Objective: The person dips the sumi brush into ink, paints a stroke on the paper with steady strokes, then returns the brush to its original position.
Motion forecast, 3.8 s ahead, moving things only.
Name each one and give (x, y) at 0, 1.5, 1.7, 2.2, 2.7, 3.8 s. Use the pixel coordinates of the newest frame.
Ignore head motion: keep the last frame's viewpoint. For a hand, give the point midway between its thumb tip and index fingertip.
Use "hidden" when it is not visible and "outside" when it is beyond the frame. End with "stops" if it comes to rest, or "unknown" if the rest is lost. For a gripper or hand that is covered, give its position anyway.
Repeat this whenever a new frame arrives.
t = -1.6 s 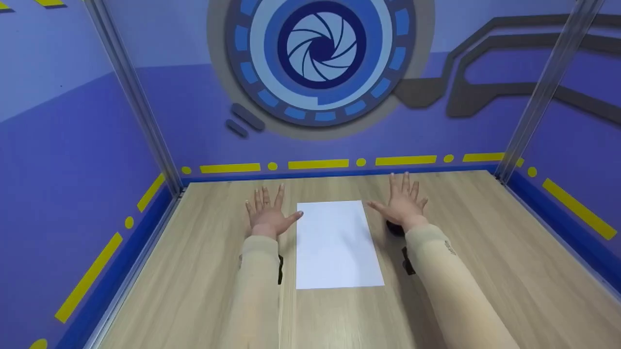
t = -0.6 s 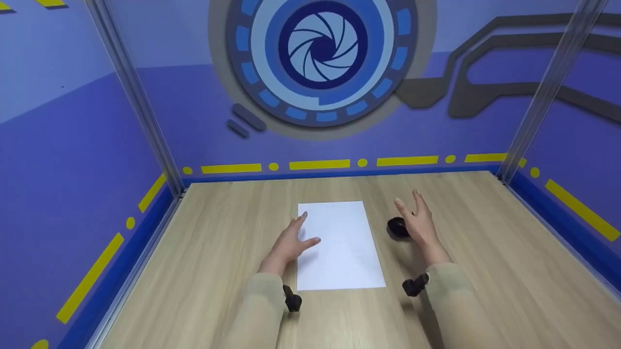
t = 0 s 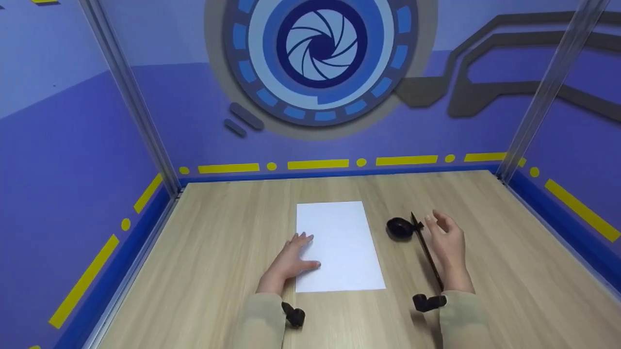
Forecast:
dark sumi ink brush: (429, 258) (429, 258) (429, 258) (430, 258) (430, 255) (443, 197)
right hand: (434, 217) (428, 256) (429, 258) (429, 260) (430, 259) (437, 199)

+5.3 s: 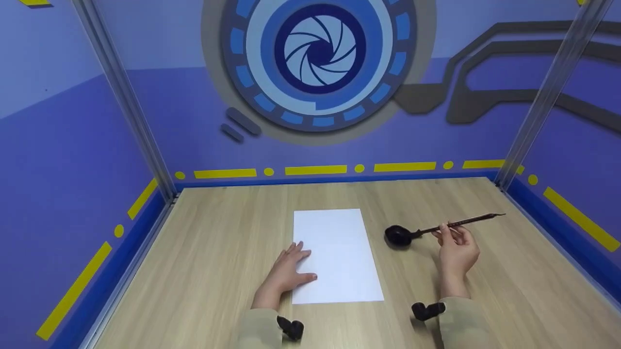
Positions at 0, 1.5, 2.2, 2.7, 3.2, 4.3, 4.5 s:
dark sumi ink brush: (450, 225) (442, 222) (446, 215) (440, 215) stops
right hand: (447, 226) (439, 222) (440, 217) stops

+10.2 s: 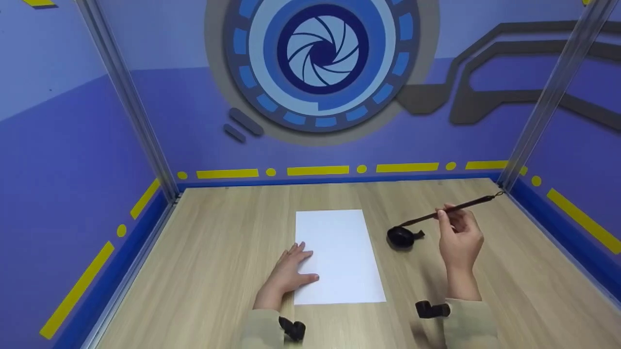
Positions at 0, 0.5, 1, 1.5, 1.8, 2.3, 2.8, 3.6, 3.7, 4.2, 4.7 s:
dark sumi ink brush: (449, 210) (421, 204) (373, 204) (348, 208) (342, 210) (339, 211) (337, 212) (339, 212) (339, 212) (345, 211) (351, 210)
right hand: (445, 211) (417, 207) (370, 207) (346, 211) (341, 213) (338, 213) (337, 215) (340, 215) (340, 215) (345, 214) (350, 214)

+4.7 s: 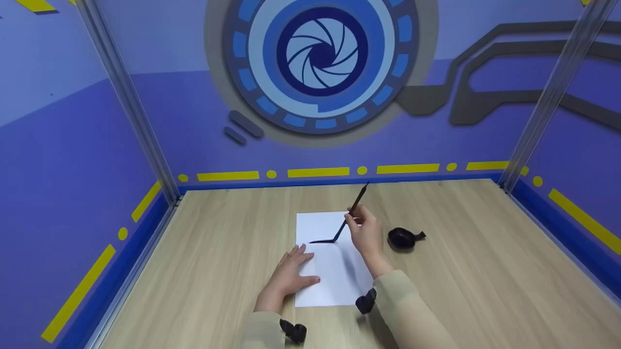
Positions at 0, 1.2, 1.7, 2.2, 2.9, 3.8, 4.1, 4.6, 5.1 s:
dark sumi ink brush: (351, 211) (367, 210) (373, 210) (376, 209) (398, 197) (434, 196) (440, 198) (453, 203) (443, 221)
right hand: (351, 216) (367, 214) (372, 213) (376, 212) (396, 199) (436, 194) (440, 198) (448, 206) (435, 223)

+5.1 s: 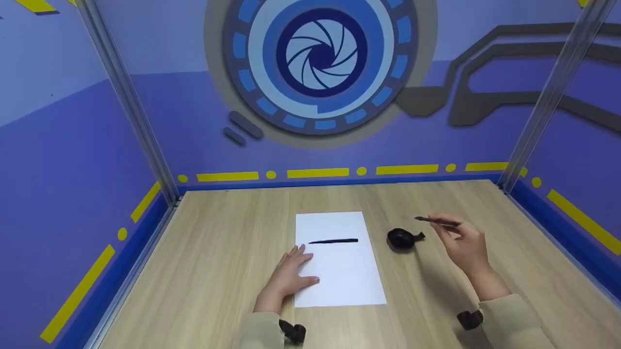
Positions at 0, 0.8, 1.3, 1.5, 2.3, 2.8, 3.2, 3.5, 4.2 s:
dark sumi ink brush: (441, 222) (429, 255) (426, 267) (427, 268) (433, 273) stops
right hand: (434, 224) (428, 258) (426, 271) (426, 273) (431, 277) (434, 278) (433, 272) (423, 263) (406, 249)

